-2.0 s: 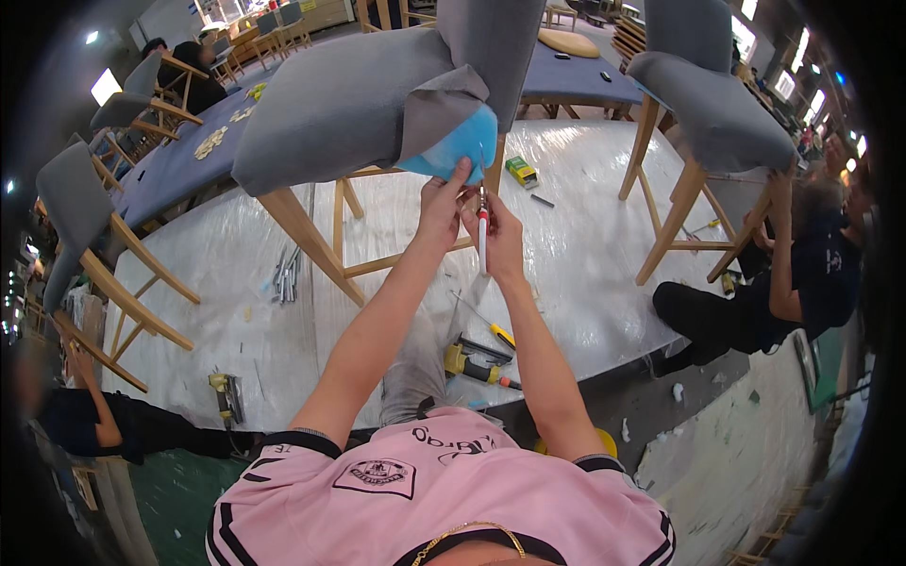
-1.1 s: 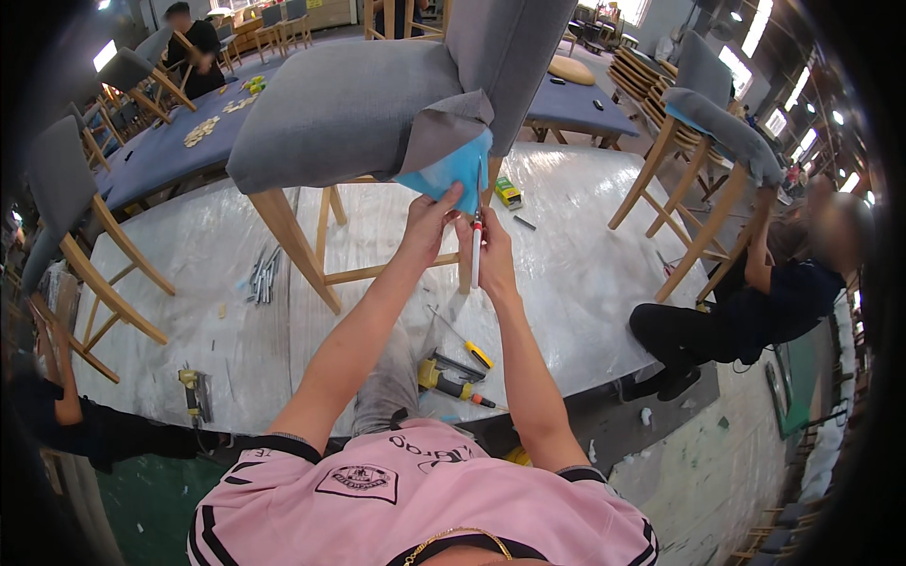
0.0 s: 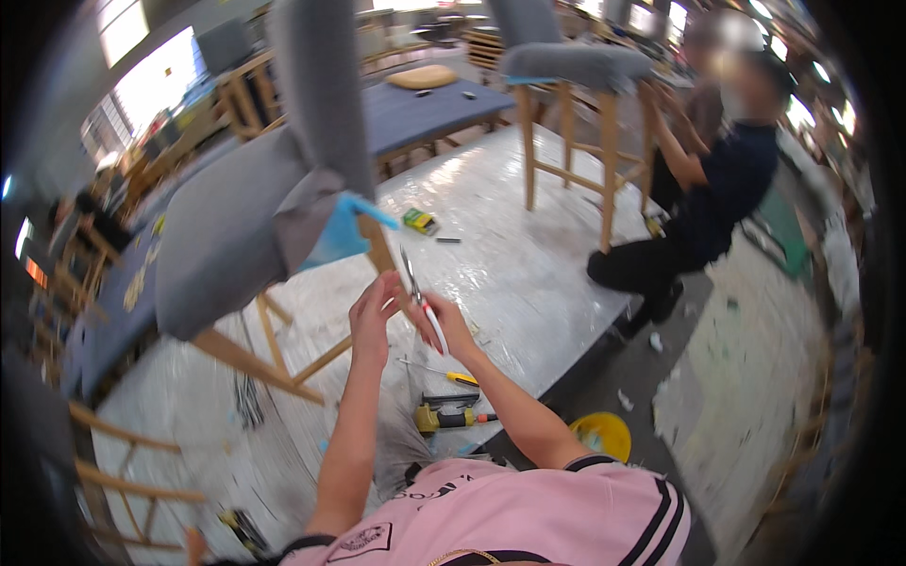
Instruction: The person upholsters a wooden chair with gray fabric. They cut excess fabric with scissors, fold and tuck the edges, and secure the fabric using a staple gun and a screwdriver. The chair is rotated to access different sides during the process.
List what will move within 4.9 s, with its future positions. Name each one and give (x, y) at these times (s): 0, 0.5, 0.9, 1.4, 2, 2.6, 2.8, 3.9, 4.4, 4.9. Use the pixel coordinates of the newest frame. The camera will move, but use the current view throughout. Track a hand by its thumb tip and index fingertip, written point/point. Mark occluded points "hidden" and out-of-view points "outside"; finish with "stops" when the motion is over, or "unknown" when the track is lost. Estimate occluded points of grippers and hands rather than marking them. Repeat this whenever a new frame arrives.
wooden chair with gray upholstery: (276, 226) (276, 226) (276, 226) (276, 226) (276, 226) (288, 222) (295, 224) (271, 240) (245, 255) (234, 233)
red and white scissors: (420, 300) (507, 416) (501, 367) (502, 372) (502, 372) (502, 372) (502, 372) (502, 372) (498, 378) (501, 369)
blue foam strip: (374, 212) (385, 230) (430, 339) (462, 409) (499, 419) (553, 420) stops
left hand: (377, 279)/(388, 270) (366, 211)/(387, 202) (447, 434)/(448, 433) (455, 431)/(449, 413) (467, 406)/(452, 382) (387, 253)/(382, 232) (324, 261)/(321, 241) (178, 274)/(181, 259) (170, 287)/(172, 266) (173, 281)/(166, 263)
right hand: (409, 306)/(408, 306) (496, 412)/(503, 419) (491, 375)/(503, 365) (447, 425)/(442, 415) (497, 409)/(491, 398) (489, 350)/(488, 348) (429, 232)/(413, 239) (464, 349)/(460, 355) (497, 383)/(512, 383) (487, 378)/(510, 371)

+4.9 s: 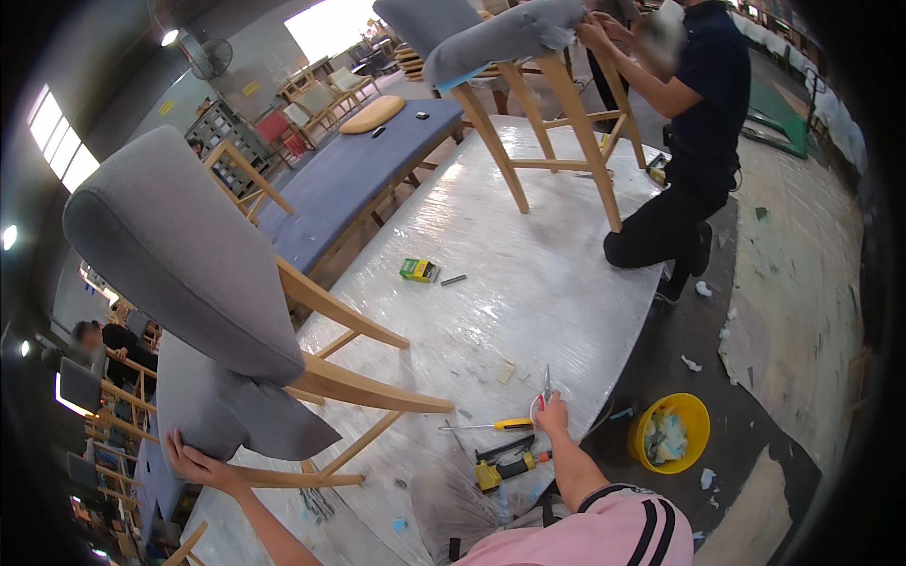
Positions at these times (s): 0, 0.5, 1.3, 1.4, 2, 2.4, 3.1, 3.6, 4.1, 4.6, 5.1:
wooden chair with gray upholstery: (226, 371) (241, 390) (221, 398) (222, 416) (222, 415) (212, 405) (214, 410) (210, 416) (201, 431) (202, 439) (204, 446)
red and white scissors: (545, 396) (570, 441) (383, 407) (351, 418) (336, 424) (318, 422) (314, 421) (315, 424) (317, 418) (314, 430) (316, 425)
left hand: (183, 449)/(172, 432) (295, 409)/(286, 386) (247, 371)/(260, 370) (250, 380)/(261, 385) (265, 383)/(279, 392) (255, 380)/(265, 399) (263, 378)/(277, 396) (262, 383)/(276, 400) (266, 385)/(281, 407) stops
right hand: (534, 408)/(555, 392) (561, 447)/(569, 433) (379, 418)/(371, 388) (350, 433)/(347, 403) (321, 418)/(329, 420) (303, 408)/(312, 422) (292, 397)/(301, 420) (301, 401)/(304, 423) (303, 407)/(316, 416) (300, 415)/(312, 424) (301, 397)/(310, 421)

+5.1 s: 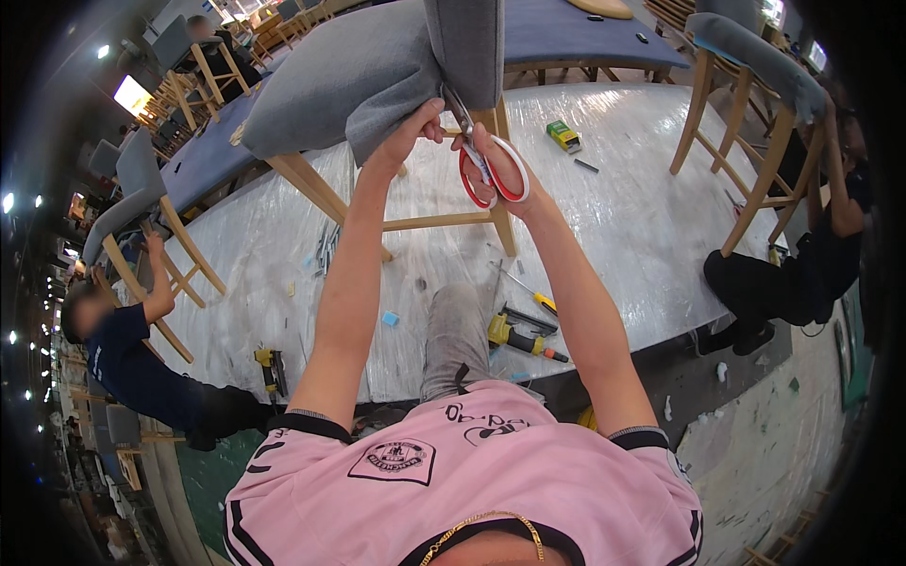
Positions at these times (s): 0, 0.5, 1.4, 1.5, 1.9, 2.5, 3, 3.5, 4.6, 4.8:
wooden chair with gray upholstery: (379, 82) (372, 77) (359, 94) (359, 94) (366, 78) (357, 72) (342, 79) (373, 95) (391, 103) (384, 100)
red and white scissors: (478, 151) (476, 151) (537, 236) (530, 243) (498, 198) (490, 184) (494, 186) (505, 208) (475, 212) (464, 201)
left hand: (439, 99)/(436, 125) (444, 105)/(442, 126) (486, 220)/(505, 194) (495, 154)/(540, 111) (496, 127)/(511, 116) (495, 130)/(506, 117) (503, 133)/(511, 126) (571, 143)/(581, 126) (455, 135)/(446, 127) (451, 137)/(447, 132)
right hand: (478, 123)/(454, 152) (477, 127)/(454, 154) (518, 239)/(521, 231) (506, 244)/(517, 225) (469, 199)/(494, 175) (465, 183)/(482, 167) (469, 186)/(481, 173) (483, 209)/(489, 206) (493, 172)/(441, 211) (481, 158)/(430, 203)

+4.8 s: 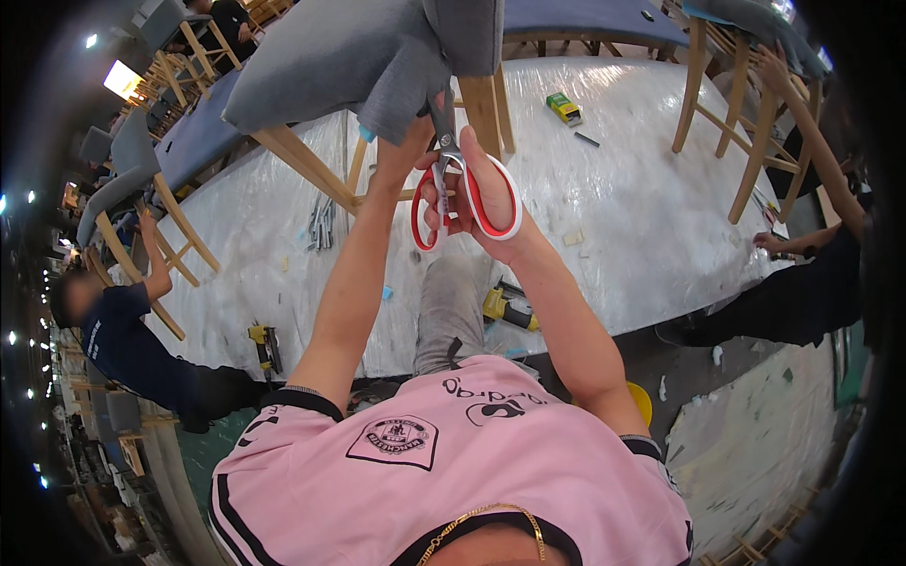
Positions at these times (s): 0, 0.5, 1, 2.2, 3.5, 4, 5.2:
wooden chair with gray upholstery: (368, 64) (364, 61) (352, 54) (339, 54) (372, 31) (406, 54) (406, 54)
red and white scissors: (454, 170) (466, 176) (465, 178) (466, 127) (434, 129) (536, 297) (628, 293)
gray fabric scrap: hidden hidden hidden hidden hidden (413, 282) (640, 436)
left hand: (443, 102)/(439, 98) (461, 97)/(459, 108) (465, 93)/(458, 113) (442, 114)/(448, 113) (405, 103)/(420, 99) (420, 282)/(416, 279) (534, 271)/(540, 241)
right hand: (473, 123)/(419, 171) (478, 123)/(429, 175) (476, 129)/(425, 176) (467, 78)/(427, 123) (460, 67)/(412, 106) (523, 289)/(537, 285) (611, 423)/(613, 431)

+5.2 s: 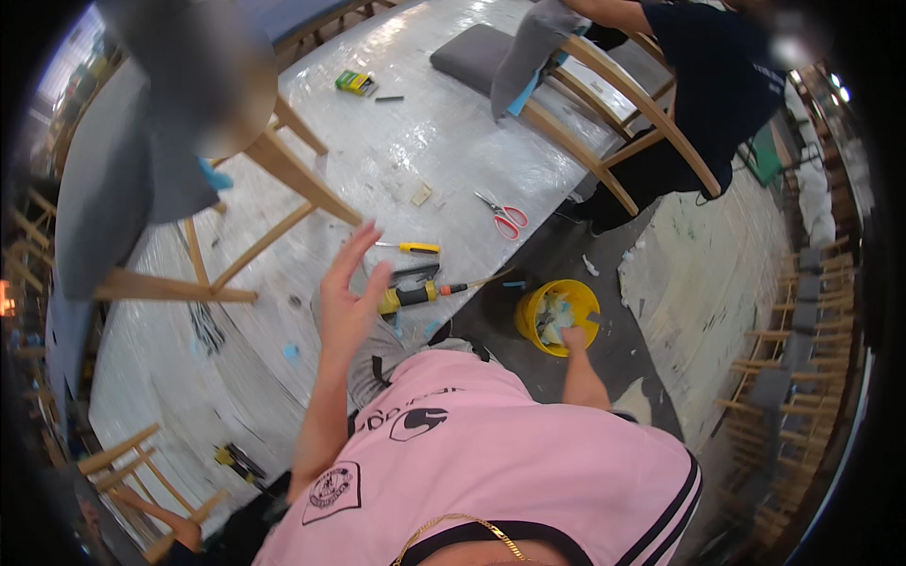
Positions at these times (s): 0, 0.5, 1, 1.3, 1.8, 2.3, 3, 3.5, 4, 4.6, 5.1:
wooden chair with gray upholstery: (149, 163) (149, 163) (149, 163) (149, 163) (149, 163) (105, 188) (99, 178) (104, 166) (107, 168) (97, 171) (99, 179)
gray fabric scrap: (593, 318) (447, 394) (447, 394) hidden hidden hidden hidden hidden hidden hidden hidden
left hand: (386, 266)/(375, 234) (470, 499)/outside outside outside/(281, 524) (263, 308)/(230, 317) (268, 245)/(271, 230) (197, 165)/(215, 146) (188, 170)/(213, 158) (193, 168)/(219, 156) (193, 174)/(217, 151) (194, 180)/(206, 169)
right hand: (560, 326)/(566, 329) (478, 297)/(480, 295) (495, 313)/(495, 313) (491, 301)/(491, 301) (450, 267)/(450, 266) (226, 129)/(255, 147) (215, 143)/(246, 161) (215, 153)/(221, 172) (218, 156)/(210, 179) (210, 174)/(240, 190) (227, 163)/(216, 184)

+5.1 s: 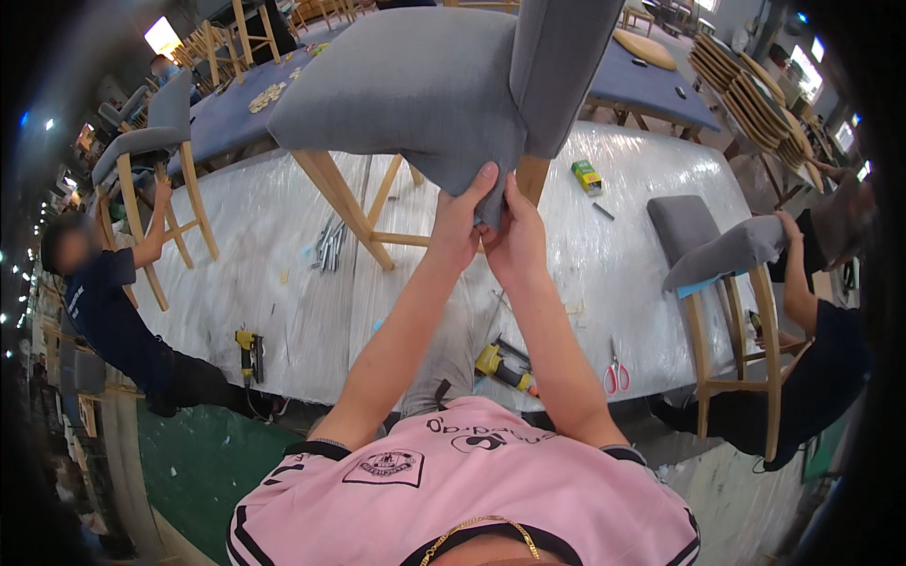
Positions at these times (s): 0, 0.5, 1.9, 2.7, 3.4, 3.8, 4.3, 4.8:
wooden chair with gray upholstery: (442, 92) (438, 88) (428, 86) (444, 89) (428, 101) (424, 101) (431, 103) (437, 103)
left hand: (485, 167)/(489, 164) (480, 164)/(500, 160) (512, 118)/(499, 66) (501, 116)/(493, 64) (523, 157)/(502, 59) (513, 154)/(509, 59) (505, 151)/(505, 63) (480, 169)/(495, 163)
right hand: (512, 179)/(489, 183) (496, 172)/(498, 202) (478, 169)/(481, 205) (480, 197)/(477, 210) (492, 188)/(513, 215) (486, 175)/(500, 200) (490, 171)/(505, 201) (506, 174)/(525, 205)

